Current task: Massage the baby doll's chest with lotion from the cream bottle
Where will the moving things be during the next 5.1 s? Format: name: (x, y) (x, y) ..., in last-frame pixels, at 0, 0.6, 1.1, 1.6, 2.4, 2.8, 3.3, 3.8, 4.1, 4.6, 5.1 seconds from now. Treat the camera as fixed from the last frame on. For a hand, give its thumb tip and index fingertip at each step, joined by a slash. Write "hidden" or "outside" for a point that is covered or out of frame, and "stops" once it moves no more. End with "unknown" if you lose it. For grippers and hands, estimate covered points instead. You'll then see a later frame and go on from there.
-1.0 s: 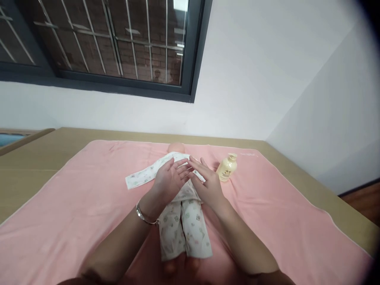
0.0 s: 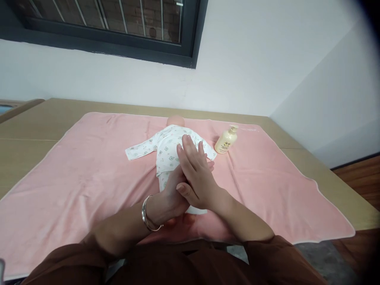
left hand: (202, 161)/(207, 151) (188, 165)/(203, 159) unknown
right hand: (174, 182)/(179, 144) (168, 201)/(175, 158) (150, 237)/(155, 182) (149, 228)/(151, 186) (158, 196)/(151, 173) (167, 143)/(161, 136) (165, 147)/(160, 138) (167, 147)/(162, 137) (172, 142)/(178, 134) stops

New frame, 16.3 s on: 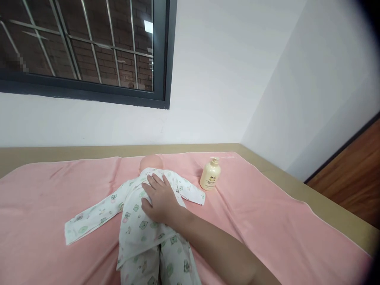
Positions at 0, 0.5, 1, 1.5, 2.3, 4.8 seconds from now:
right hand: (143, 199)/(142, 184) (142, 201)/(142, 185) (230, 170)/(228, 148) (215, 158)/(211, 150) (212, 155)/(211, 166) outside/(109, 217)

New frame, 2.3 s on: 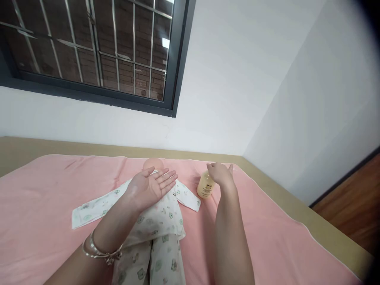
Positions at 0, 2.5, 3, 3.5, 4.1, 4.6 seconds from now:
left hand: (157, 170)/(167, 169) (136, 195)/(147, 181) unknown
right hand: (211, 164)/(209, 174) outside/(122, 198) outside (98, 263)/(101, 217) (114, 230)/(120, 188) (116, 243)/(129, 182)

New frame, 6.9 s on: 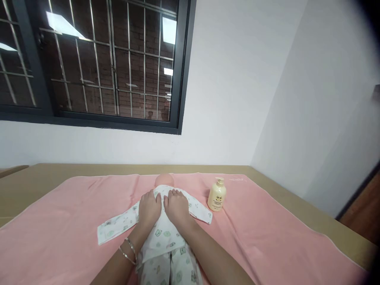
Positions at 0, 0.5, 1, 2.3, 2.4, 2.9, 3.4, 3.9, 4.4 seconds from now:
left hand: (158, 194)/(156, 193) (162, 195)/(161, 192) (162, 195)/(160, 192) (161, 196)/(161, 191) (161, 196)/(161, 192) (161, 197)/(162, 192) (161, 198)/(163, 196) (161, 199)/(162, 197) (161, 199)/(161, 193)

